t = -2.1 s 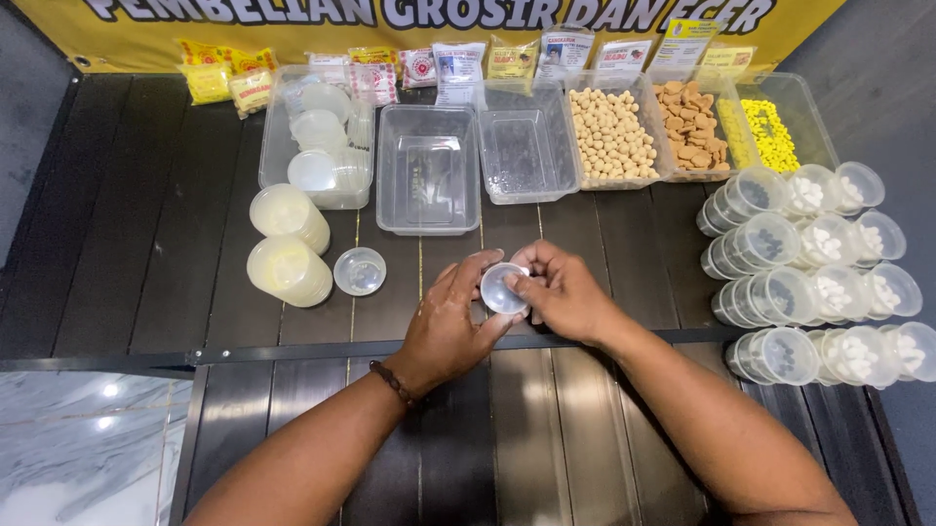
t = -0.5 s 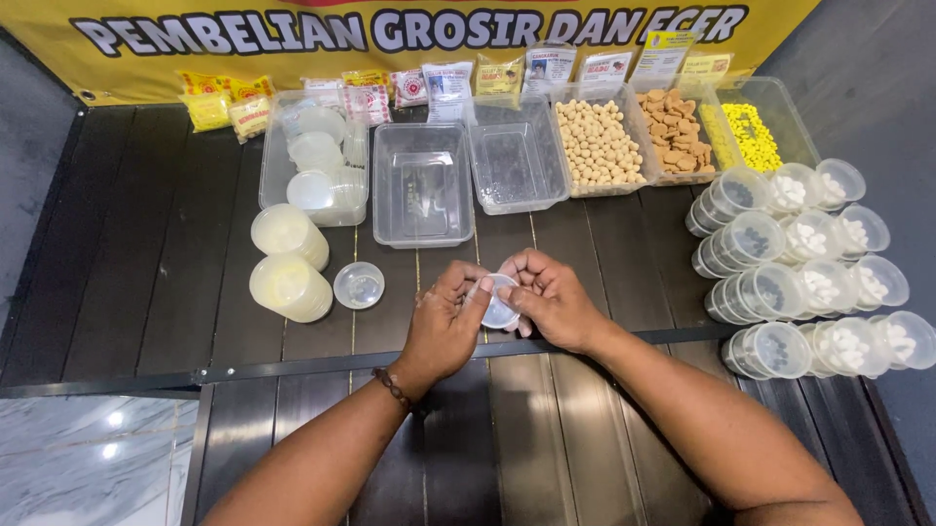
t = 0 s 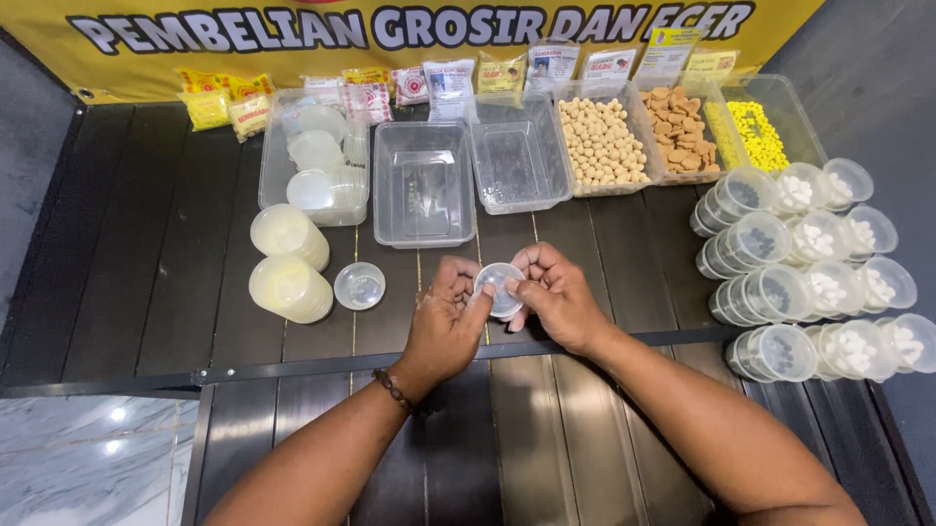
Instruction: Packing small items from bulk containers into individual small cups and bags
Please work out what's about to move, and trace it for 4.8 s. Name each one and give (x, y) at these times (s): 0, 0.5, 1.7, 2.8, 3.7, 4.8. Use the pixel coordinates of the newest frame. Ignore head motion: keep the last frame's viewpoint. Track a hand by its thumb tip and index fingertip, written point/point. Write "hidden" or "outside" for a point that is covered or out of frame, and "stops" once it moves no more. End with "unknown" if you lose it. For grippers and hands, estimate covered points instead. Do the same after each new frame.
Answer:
small lidded clear cup with dark contents: (499, 289) (500, 299) (498, 296) (510, 318) (812, 359) (806, 360)
left hand: (488, 285)/(484, 276) (491, 282)/(494, 282) (487, 285)/(485, 276) (488, 293)/(489, 297) (519, 322)/(512, 307) (514, 320)/(507, 309)
right hand: (509, 285)/(508, 271) (503, 293)/(499, 274) (506, 289)/(503, 277) (532, 336)/(526, 321) (786, 379)/(808, 361) (532, 201)/(534, 210)

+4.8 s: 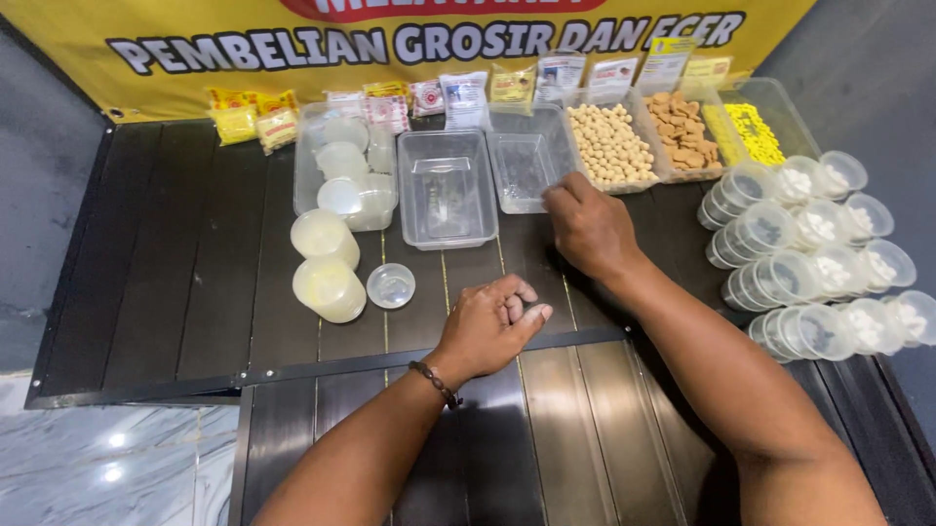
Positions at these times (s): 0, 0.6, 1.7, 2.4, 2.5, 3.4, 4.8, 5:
empty clear rectangular tub: (532, 158) (455, 160) (454, 166) (454, 166) (454, 166) hidden hidden hidden
tub of round beige pieces: (610, 143) (610, 143) (610, 143) (596, 142) (591, 143) (452, 150) (459, 162) (459, 162)
left hand: (541, 311)/(532, 301) (544, 322)/(520, 331) (542, 326)/(538, 313) (542, 324)/(539, 312) (542, 325)/(538, 312) (544, 332)/(528, 326) (541, 327)/(539, 316) (541, 325)/(538, 315)
right hand: (551, 199)/(553, 208) (461, 216)/(464, 221) (520, 193)/(516, 176) (610, 182)/(612, 185) (612, 178)/(612, 184) (462, 185)/(463, 191) (552, 159)/(557, 157) (653, 158)/(668, 152)

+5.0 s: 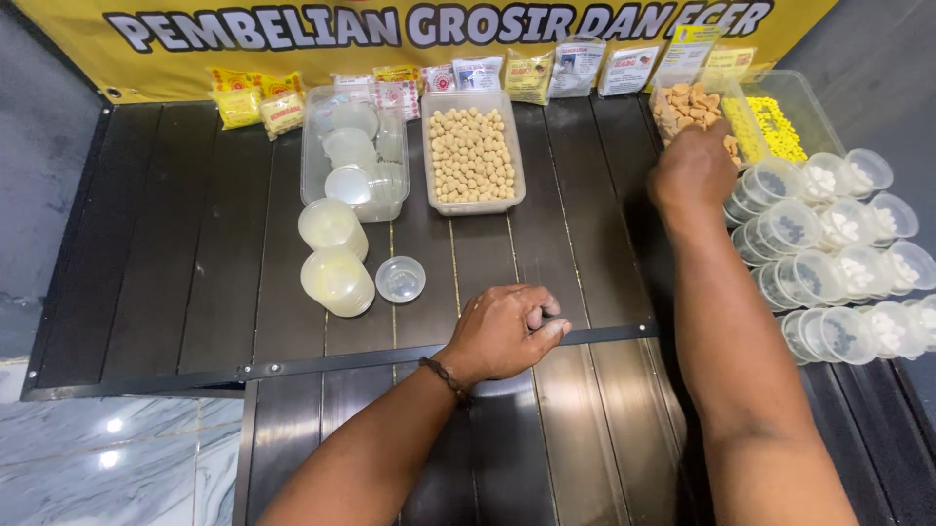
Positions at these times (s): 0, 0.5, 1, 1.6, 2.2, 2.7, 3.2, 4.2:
tub of flat brown pieces: (695, 120) (674, 130) (575, 143) (571, 141) (564, 145) stops
small clear plastic cup: (399, 278) (399, 278) (399, 278) (399, 278) (399, 278) (404, 262) (536, 242) (529, 279)
left hand: (556, 326)/(553, 315) (557, 327)/(553, 315) (556, 327)/(553, 313) (560, 325)/(555, 311) (557, 327)/(543, 326) (553, 330)/(534, 322) (542, 287)/(490, 241) (554, 308)/(536, 253)
right hand: (672, 153)/(687, 147) (659, 160)/(667, 156) (549, 194)/(558, 193) (536, 200)/(531, 175) (430, 304)/(424, 286) (407, 292)/(428, 279) (561, 269)/(567, 273) (572, 163)/(573, 157)

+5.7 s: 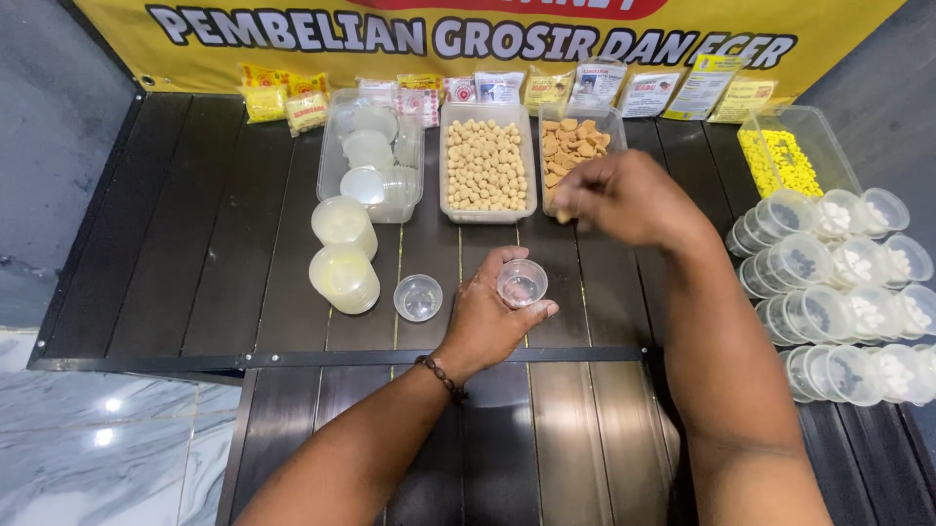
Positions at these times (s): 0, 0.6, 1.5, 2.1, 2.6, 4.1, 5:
small clear plastic cup: (521, 283) (524, 287) (531, 286) (528, 284) (530, 286) (528, 284) (523, 309)
left hand: (550, 310)/(523, 255) (547, 314)/(529, 263) (547, 315)/(536, 254) (550, 311)/(533, 261) (551, 315)/(536, 260) (554, 303)/(529, 250) (547, 322)/(536, 289)
right hand: (561, 201)/(558, 203) (525, 274)/(535, 275) (586, 179)/(586, 174) (526, 255)/(528, 251) (586, 174)/(589, 167) (540, 261)/(546, 266) (368, 175)/(358, 160)

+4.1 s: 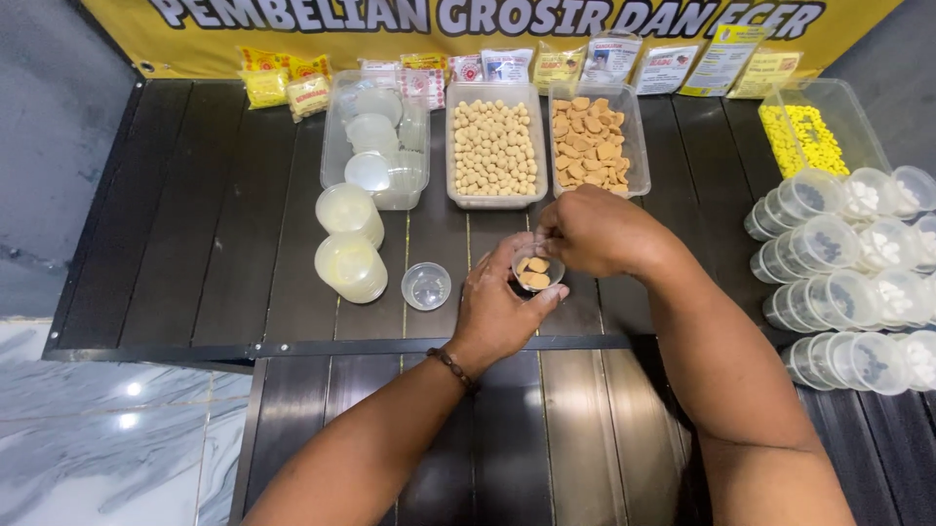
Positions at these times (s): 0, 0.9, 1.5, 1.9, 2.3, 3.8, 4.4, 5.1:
small clear plastic cup: (535, 270) (537, 293) (539, 292) (540, 291) (547, 286) hidden (549, 285) (548, 284)
clear round lid: hidden hidden hidden hidden hidden hidden (379, 101) (464, 178)
left hand: (562, 289)/(536, 235) (555, 308)/(543, 275) (550, 300)/(550, 283) (540, 303)/(541, 278) (555, 308)/(541, 262) (554, 309)/(544, 294) (557, 308)/(544, 261) (553, 313)/(541, 264)
right hand: (547, 246)/(554, 251) (369, 159)/(359, 143) (365, 121)/(363, 124) (381, 112)/(384, 117) (415, 119)/(406, 117) (409, 86)/(398, 84) (413, 92)/(382, 81) (460, 153)/(460, 162)

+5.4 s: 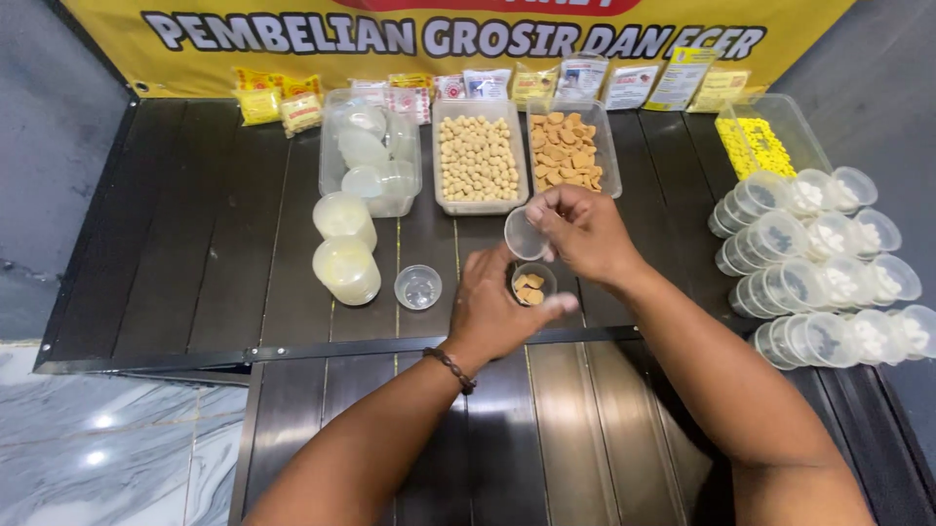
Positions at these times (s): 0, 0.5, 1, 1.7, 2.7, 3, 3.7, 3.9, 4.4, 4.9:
clear round lid: (528, 232) (531, 265) (524, 257) (524, 253) (521, 256) (520, 262) (520, 252) (531, 262) stops
left hand: (568, 309)/(528, 256) (518, 256)/(514, 235) (510, 257)/(508, 243) (513, 256)/(511, 242) (512, 255)/(510, 237) (512, 258)/(506, 234) (511, 254)/(504, 234) (516, 256)/(518, 244) stops
right hand: (530, 211)/(530, 214) (537, 249)/(531, 240) (536, 258)/(529, 233) (537, 257)/(528, 226) (533, 254)/(526, 234) (529, 253)/(521, 243) (534, 256)/(522, 236) (528, 249)/(524, 244) stops

